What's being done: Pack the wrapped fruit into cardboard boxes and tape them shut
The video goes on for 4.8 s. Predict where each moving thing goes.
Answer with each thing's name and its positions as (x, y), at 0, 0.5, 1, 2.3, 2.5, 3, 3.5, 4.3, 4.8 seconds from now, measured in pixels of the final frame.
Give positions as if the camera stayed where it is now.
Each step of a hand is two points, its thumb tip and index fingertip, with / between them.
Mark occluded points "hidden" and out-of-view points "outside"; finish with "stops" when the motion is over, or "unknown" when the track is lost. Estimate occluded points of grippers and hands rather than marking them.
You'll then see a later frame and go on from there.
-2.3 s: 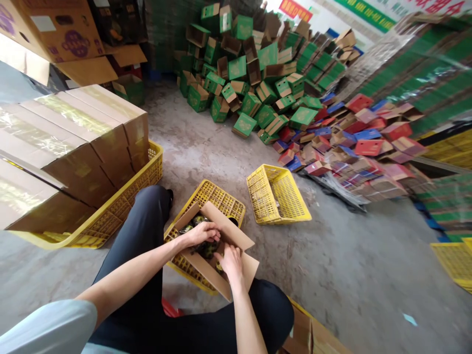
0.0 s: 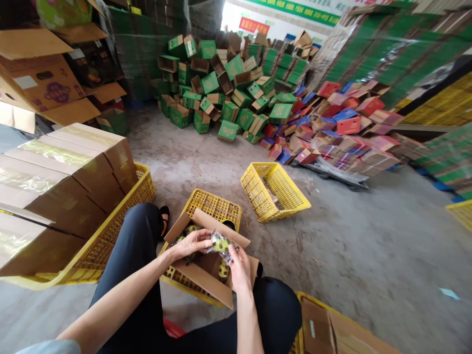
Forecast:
plastic-wrapped green fruit with black dots: (221, 246) (219, 244) (219, 245) (217, 244) (217, 248) (222, 243) (219, 242) (217, 265) (213, 264)
left hand: (213, 244)/(218, 237) (213, 246)/(213, 242) (212, 246)/(212, 240) (212, 251)/(212, 239) (211, 253)/(213, 240) (209, 244)/(213, 226) (212, 248)/(215, 238) (207, 234)/(208, 227) (202, 228)/(204, 220)
right hand: (230, 245)/(228, 239) (225, 248)/(226, 239) (234, 242)/(228, 238) (238, 242)/(226, 241) (230, 246)/(224, 242) (229, 250)/(231, 239) (224, 250)/(228, 237) (219, 252)/(227, 246) (216, 258)/(217, 247)

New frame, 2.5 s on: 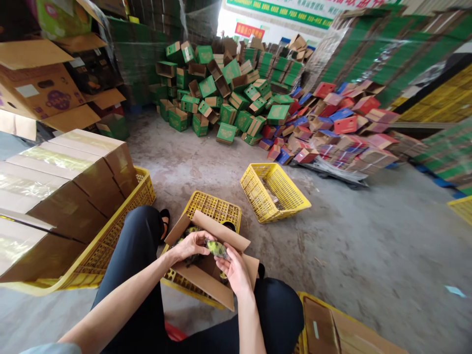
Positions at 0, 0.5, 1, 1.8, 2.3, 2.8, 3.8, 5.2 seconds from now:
plastic-wrapped green fruit with black dots: (217, 249) (222, 244) (219, 243) (218, 266) (214, 266) hidden hidden hidden
plastic-wrapped green fruit with black dots: hidden hidden hidden hidden (202, 243) (201, 241) (221, 252) (226, 255)
left hand: (211, 254)/(213, 241) (209, 246)/(213, 228) (211, 249)/(214, 239) (206, 236)/(208, 228) (202, 229)/(204, 222) (196, 239)/(203, 229) (221, 254)/(217, 245) (220, 256)/(214, 234)
right hand: (229, 247)/(224, 243) (228, 251)/(231, 239) (224, 251)/(228, 237) (219, 253)/(227, 247) (217, 260)/(218, 248) (212, 247)/(215, 236) (233, 247)/(231, 239) (232, 258)/(235, 239)

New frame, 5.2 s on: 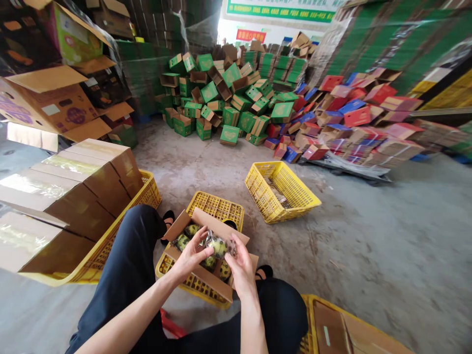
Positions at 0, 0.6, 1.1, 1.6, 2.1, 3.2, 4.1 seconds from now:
plastic-wrapped green fruit with black dots: (218, 246) (214, 245) (215, 247) (222, 259) (215, 264) hidden hidden
plastic-wrapped green fruit with black dots: hidden hidden hidden (197, 244) (195, 246) (209, 252) (209, 249)
left hand: (213, 248)/(211, 229) (211, 248)/(213, 242) (206, 251)/(211, 232) (193, 241)/(200, 233) (187, 252)/(194, 246) (203, 239)/(207, 243) (203, 238)/(203, 231)
right hand: (227, 251)/(232, 234) (230, 249)/(236, 230) (229, 251)/(230, 251) (233, 259)/(229, 259) (220, 267)/(210, 255) (221, 246)/(223, 243) (218, 250)/(217, 243)

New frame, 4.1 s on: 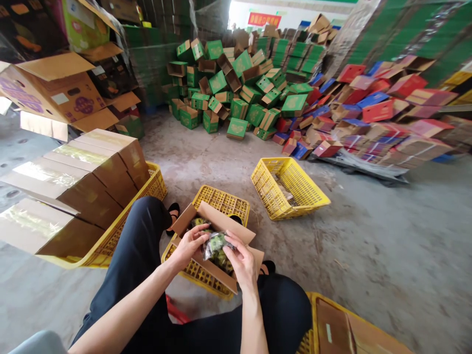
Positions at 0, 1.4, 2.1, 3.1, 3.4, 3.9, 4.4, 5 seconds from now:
plastic-wrapped green fruit with black dots: (216, 244) (223, 243) (225, 241) (227, 256) hidden hidden hidden hidden
plastic-wrapped green fruit with black dots: hidden hidden hidden hidden hidden (214, 229) (215, 237) (222, 238)
left hand: (210, 233)/(210, 226) (215, 237)/(209, 219) (215, 236)/(219, 240) (204, 242)/(212, 240) (203, 241)/(210, 238) (207, 222)/(207, 223) (210, 222)/(206, 229) (216, 228)/(220, 225)
right hand: (225, 246)/(224, 238) (237, 241)/(236, 238) (238, 242)/(235, 240) (237, 248)/(231, 244) (237, 250)/(230, 244) (238, 252)/(231, 246) (229, 233)/(226, 236) (234, 240)/(242, 229)

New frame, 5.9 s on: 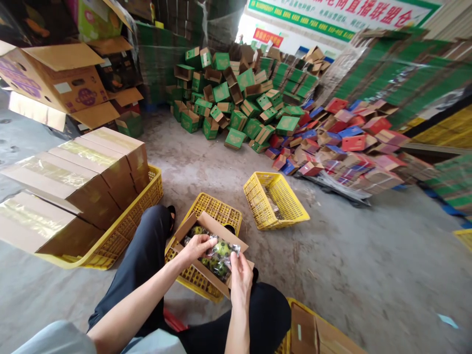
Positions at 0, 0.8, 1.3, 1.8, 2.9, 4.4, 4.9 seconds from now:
plastic-wrapped green fruit with black dots: (223, 250) (220, 250) (219, 257) (227, 267) (227, 269) hidden hidden
left hand: (219, 240)/(213, 249) (219, 243)/(220, 244) (219, 249)/(218, 253) (207, 239)/(210, 235) (209, 248)/(216, 246) (218, 243)/(220, 240) (218, 246)/(218, 236)
right hand: (234, 252)/(232, 248) (232, 252)/(233, 245) (230, 252)/(229, 250) (235, 266)/(233, 260) (228, 274)/(230, 267) (233, 258)/(232, 248) (235, 260)/(234, 253)

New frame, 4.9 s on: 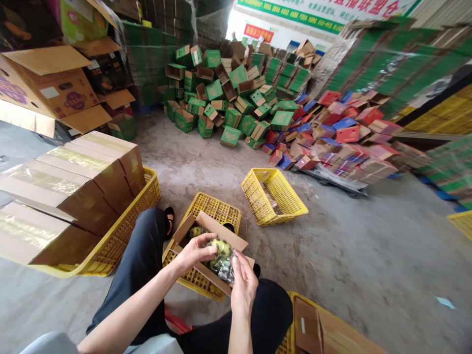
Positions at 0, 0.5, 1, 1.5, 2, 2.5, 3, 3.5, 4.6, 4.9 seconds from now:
plastic-wrapped green fruit with black dots: (222, 249) (221, 250) (220, 254) (220, 255) (217, 249) (229, 254) (228, 260) (230, 261) hidden hidden
plastic-wrapped green fruit with black dots: hidden hidden hidden hidden hidden hidden (197, 232) (208, 236) (217, 249) (219, 246)
left hand: (216, 245)/(216, 235) (215, 247)/(214, 229) (215, 241)/(216, 245) (215, 238)/(217, 240) (214, 249)/(212, 224) (203, 243)/(210, 237) (204, 247)/(204, 247) (201, 228)/(196, 231) (207, 232)/(210, 232) (210, 240)/(213, 233)
right hand: (234, 258)/(233, 251) (240, 256)/(235, 245) (233, 255)/(231, 253) (229, 254)/(226, 249) (233, 258)/(236, 244) (229, 256)/(234, 250) (227, 260)/(228, 254) (200, 256)/(204, 267) (231, 250)/(229, 250) (236, 250)/(235, 243)

